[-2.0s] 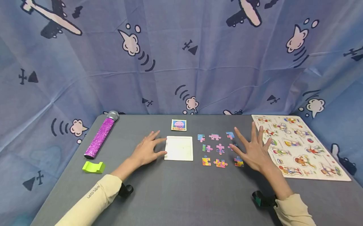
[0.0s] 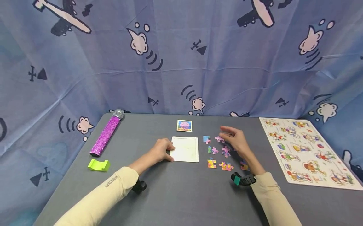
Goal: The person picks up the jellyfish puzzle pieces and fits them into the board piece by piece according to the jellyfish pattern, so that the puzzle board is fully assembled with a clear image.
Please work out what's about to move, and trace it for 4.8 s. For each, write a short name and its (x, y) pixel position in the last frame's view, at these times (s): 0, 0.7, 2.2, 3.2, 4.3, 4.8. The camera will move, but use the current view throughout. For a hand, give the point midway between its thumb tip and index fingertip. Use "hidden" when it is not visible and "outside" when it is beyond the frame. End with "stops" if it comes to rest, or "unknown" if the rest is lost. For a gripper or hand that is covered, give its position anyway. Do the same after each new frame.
blue and pink corner puzzle piece: (207, 139) (207, 139) (202, 139) (190, 143) (180, 143) (177, 142)
right hand: (226, 131) (217, 136) (211, 137) (200, 141) (189, 140) (186, 140)

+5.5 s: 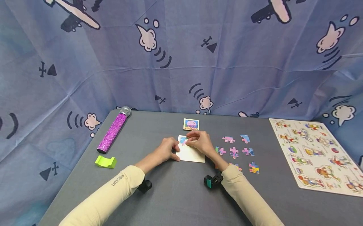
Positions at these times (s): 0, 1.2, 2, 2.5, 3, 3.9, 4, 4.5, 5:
pink jellyfish head puzzle piece: (229, 139) (229, 139) (229, 139) (228, 138) (226, 136) (221, 137) (221, 137) (215, 137) (209, 138)
right hand: (192, 139) (220, 136) (238, 139) (237, 139) (235, 137) (230, 138) (230, 138) (224, 138) (218, 138)

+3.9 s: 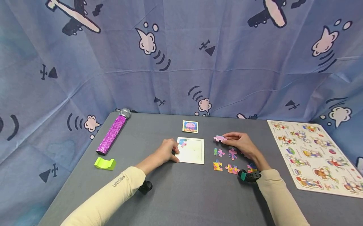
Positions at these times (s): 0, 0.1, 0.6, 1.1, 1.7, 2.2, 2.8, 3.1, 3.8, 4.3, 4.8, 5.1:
pink jellyfish head puzzle piece: (220, 138) (219, 139) (214, 139) (208, 139) (200, 140) (192, 141) (190, 142) stops
right hand: (229, 139) (228, 139) (223, 139) (217, 140) (209, 140) (201, 142) (199, 142) (198, 143) (199, 143) (198, 142) (199, 142) (202, 140)

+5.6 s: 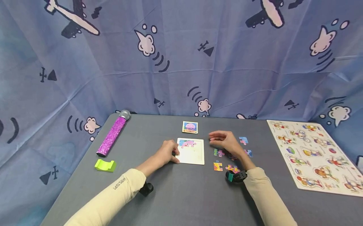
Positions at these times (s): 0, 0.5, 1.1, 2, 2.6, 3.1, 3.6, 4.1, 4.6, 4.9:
blue corner puzzle piece with pink tab: (243, 140) (243, 140) (243, 140) (243, 140) (246, 140) (244, 142) (237, 140) (231, 140) (222, 140) (217, 140)
right hand: (215, 139) (234, 137) (250, 139) (252, 139) (255, 139) (253, 141) (246, 141) (239, 140) (231, 139) (226, 139)

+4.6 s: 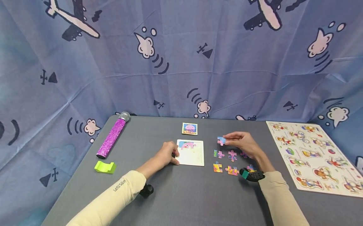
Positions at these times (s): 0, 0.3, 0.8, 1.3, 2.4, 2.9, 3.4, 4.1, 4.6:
blue corner puzzle piece with pink tab: (222, 141) (217, 141) (206, 142) (200, 143) (197, 144) stops
right hand: (230, 140) (225, 140) (216, 141) (209, 142) (205, 144) (205, 144) (205, 146) (205, 145) (208, 143)

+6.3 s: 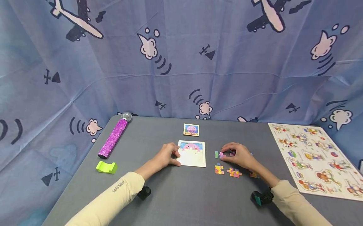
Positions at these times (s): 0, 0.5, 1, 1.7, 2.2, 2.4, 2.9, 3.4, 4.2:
green and pink puzzle piece: (220, 155) (220, 152) (220, 150) (216, 150) (209, 150) (206, 150) (201, 149) (193, 150) (186, 151)
right hand: (227, 155) (227, 152) (227, 150) (224, 150) (218, 150) (215, 149) (209, 148) (202, 149) (193, 151)

